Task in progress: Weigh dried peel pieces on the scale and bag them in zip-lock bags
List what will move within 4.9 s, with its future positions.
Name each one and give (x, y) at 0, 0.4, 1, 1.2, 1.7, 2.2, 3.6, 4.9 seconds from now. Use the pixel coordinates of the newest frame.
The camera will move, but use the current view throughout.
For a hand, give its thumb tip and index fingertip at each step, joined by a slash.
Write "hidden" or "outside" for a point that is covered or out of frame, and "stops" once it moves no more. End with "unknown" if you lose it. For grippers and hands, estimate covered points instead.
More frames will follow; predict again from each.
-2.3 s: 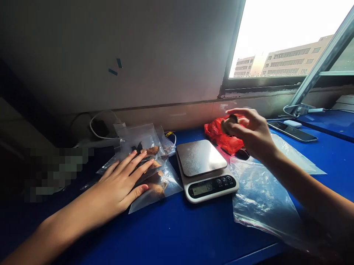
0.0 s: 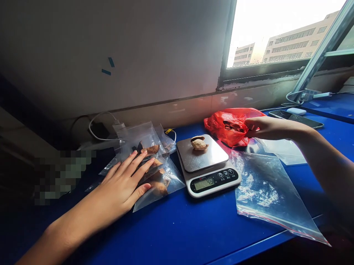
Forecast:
small dark dried peel piece: hidden (259, 120) (249, 128) (248, 126) (221, 148) (218, 153) stops
right hand: (247, 136)/(251, 136) (258, 126)/(255, 125) (250, 130)/(250, 131) (250, 129)/(249, 129) (230, 150)/(226, 153) (225, 149)/(217, 150) (228, 147)/(212, 141) (241, 122)/(249, 126)

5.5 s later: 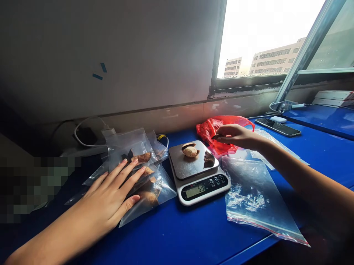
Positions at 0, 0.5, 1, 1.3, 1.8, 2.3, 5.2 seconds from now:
large dark peel piece with tan inside: (217, 137) (200, 157) (193, 204) (177, 224) (166, 206) (174, 188) (167, 240)
left hand: (136, 196)/(144, 169) (136, 195)/(146, 170) (166, 237)/(174, 204) (168, 235)/(174, 233) (158, 216)/(158, 204) (176, 247)/(182, 202) (152, 228)/(164, 239)
right hand: (216, 139)/(217, 141) (210, 163)/(208, 169) (203, 198)/(199, 212) (195, 220)/(183, 229) (189, 224)/(180, 213) (187, 201)/(177, 196) (232, 138)/(230, 141)

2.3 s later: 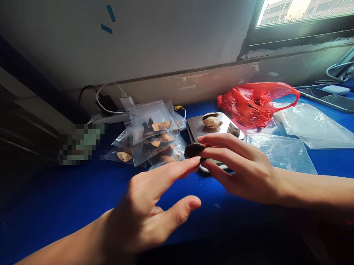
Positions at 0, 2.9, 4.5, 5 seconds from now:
large dark peel piece with tan inside: (195, 152) (187, 193) hidden hidden
red plastic bag of dried peel: (252, 105) (247, 102) (247, 101) (257, 93)
left hand: (197, 200)/(208, 162) (172, 183)/(185, 192) unknown
right hand: (208, 165)/(199, 158) (258, 111)/(256, 115) (256, 105)/(251, 108) (272, 87)/(267, 94)

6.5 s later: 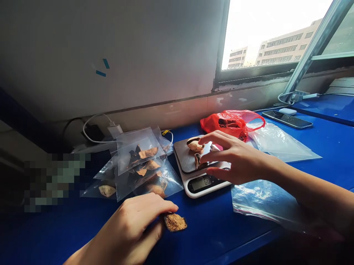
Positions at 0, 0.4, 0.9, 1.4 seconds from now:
large dark peel piece with tan inside: (175, 222) (158, 207) (162, 208) (167, 209)
left hand: (158, 213)/(176, 211) (152, 206)/(158, 210) (148, 205)/(177, 199) (155, 205)/(176, 208)
right hand: (205, 169)/(201, 165) (204, 161)/(197, 158) (212, 147)/(207, 146) (201, 162)/(197, 163)

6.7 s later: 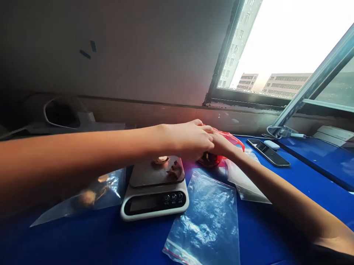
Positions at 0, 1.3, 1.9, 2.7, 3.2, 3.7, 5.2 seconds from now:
large dark peel piece with tan inside: hidden (109, 166) (120, 181) (121, 187) (119, 175) outside (199, 171)
rounded dark dried peel piece: hidden (223, 130) (158, 185) (152, 174) stops
red plastic bag of dried peel: (217, 149) (199, 153) stops
left hand: (195, 151)/(197, 158) (102, 164)/(112, 167) (106, 181)/(118, 185) (106, 184)/(120, 186) (103, 177)/(122, 176) outside (119, 251)/(127, 262)

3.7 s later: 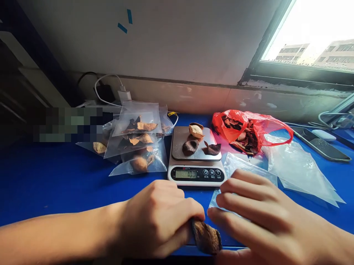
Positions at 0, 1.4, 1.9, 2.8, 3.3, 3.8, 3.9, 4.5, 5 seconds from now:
large dark peel piece with tan inside: (206, 236) (246, 146) stops
clear zip-lock bag with red seal: (246, 173) (246, 173) (254, 200) hidden hidden (237, 226) (230, 221) (209, 228) (209, 240)
left hand: (195, 219)/(201, 225) (179, 198)/(182, 208) (183, 196)/(179, 206) (191, 224)/(190, 206) (190, 214)/(186, 201) (168, 208)/(167, 226) (163, 206)/(158, 226) (152, 202)/(179, 212) (195, 208)/(212, 215)
right hand: (209, 244)/(218, 224) (248, 159)/(250, 162) (247, 166)/(242, 163) (249, 155)/(255, 135) (281, 218)/(273, 205) (279, 201)/(273, 207) (282, 195)/(279, 203) (254, 196)/(242, 196) (241, 210)/(226, 208)

